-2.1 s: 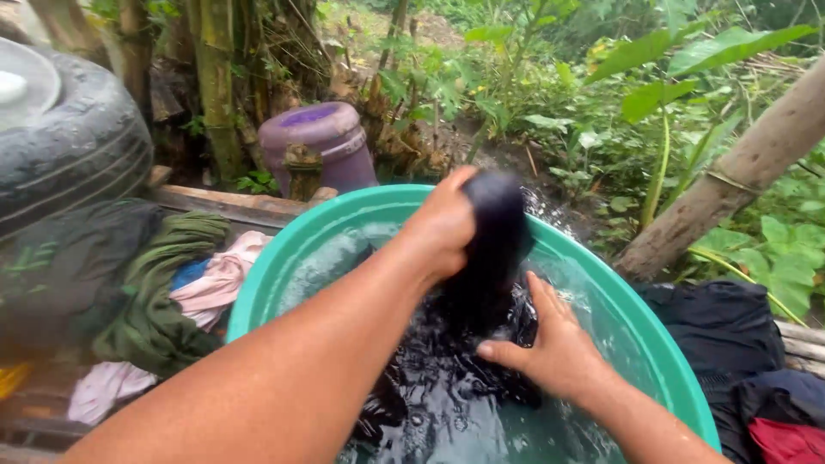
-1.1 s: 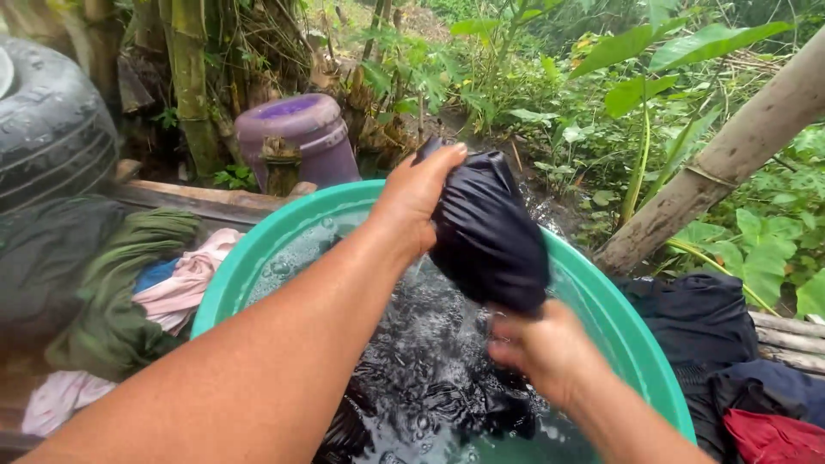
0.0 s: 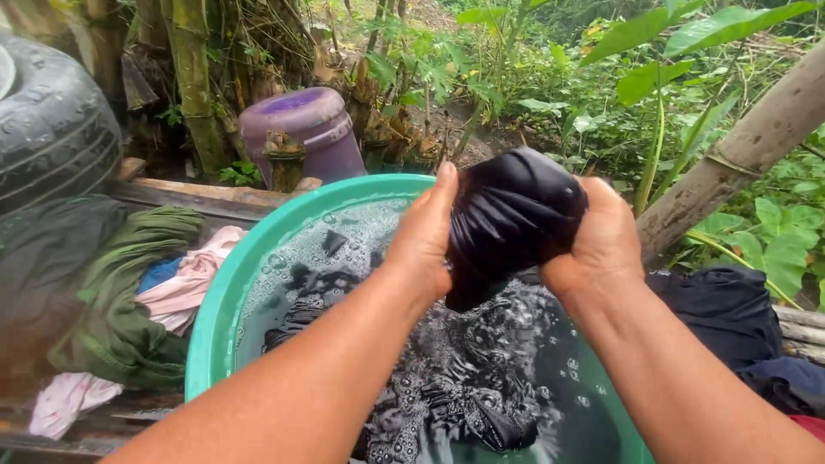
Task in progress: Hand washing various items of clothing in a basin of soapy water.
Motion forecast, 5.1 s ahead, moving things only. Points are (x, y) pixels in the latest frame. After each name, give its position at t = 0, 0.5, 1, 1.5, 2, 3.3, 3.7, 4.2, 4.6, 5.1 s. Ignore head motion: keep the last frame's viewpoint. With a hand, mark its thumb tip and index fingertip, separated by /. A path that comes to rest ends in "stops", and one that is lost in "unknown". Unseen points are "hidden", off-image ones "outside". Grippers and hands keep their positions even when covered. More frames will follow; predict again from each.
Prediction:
dark navy garment: (511, 222) (482, 258) (513, 296) (447, 307) (88, 140) (173, 212) stops
black ribbed garment: (406, 393) (406, 393) (406, 393) (406, 393) (406, 393) (534, 359) (496, 323) (526, 302) (518, 252) (518, 252)
bunch of black and red clothes: (809, 428) (809, 428) (809, 428) (809, 428) (809, 428) (809, 428) (809, 428) outside outside (720, 289)
left hand: (457, 164)/(483, 177) (478, 191)/(521, 227) (545, 296)/(555, 287) (474, 256)/(489, 279) (33, 104)/outside (575, 299)/(541, 268) (502, 364)/(489, 331) (543, 347)/(529, 328) (729, 361)/(691, 318) (545, 182)/(557, 188)
right hand: (568, 181)/(551, 172) (466, 230)/(487, 218) (433, 376)/(437, 364) (457, 284)/(460, 281) (226, 111)/(255, 113) (564, 370)/(583, 316) (523, 375)/(525, 328) (692, 376)/(723, 353) outside (696, 250)/(712, 222)

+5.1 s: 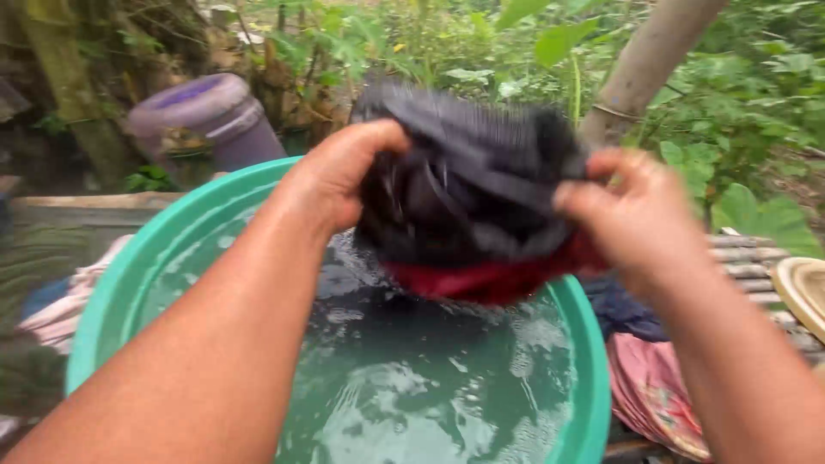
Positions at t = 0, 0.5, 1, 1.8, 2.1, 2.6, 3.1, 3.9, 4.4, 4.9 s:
green plastic basin: (338, 348) (338, 348) (338, 348) (338, 348) (338, 348) (338, 348) (338, 348) (377, 328) (372, 321) (413, 318)
bunch of black and red clothes: (470, 206) (383, 245) (385, 271) (366, 266) (361, 269) (370, 303) (357, 302) (355, 291) stops
left hand: (413, 141)/(432, 147) (408, 262)/(385, 240) (375, 251)/(366, 246) (325, 192)/(349, 219) (332, 182)/(345, 195) (370, 257)/(355, 229) (341, 235)/(332, 231) (180, 243)/(167, 231) (195, 239)/(181, 232) (234, 212)/(224, 202)
right hand: (562, 191)/(576, 162) (410, 325)/(431, 277) (392, 230)/(384, 222) (372, 214)/(382, 209) (408, 235)/(419, 229) (386, 327)/(392, 278) (462, 256)/(469, 255) (548, 299)/(555, 279) (543, 291)/(550, 280) (610, 315)/(610, 308)

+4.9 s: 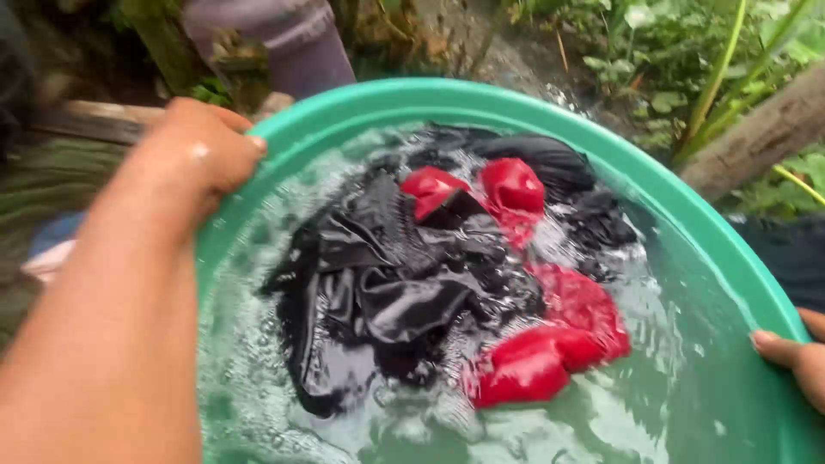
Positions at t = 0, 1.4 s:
green plastic basin: (490, 316) (487, 297)
bunch of black and red clothes: (438, 284) (433, 253)
left hand: (259, 145)/(247, 130) (456, 213)/(435, 168)
right hand: (758, 339)/(754, 327) (466, 266)/(483, 232)

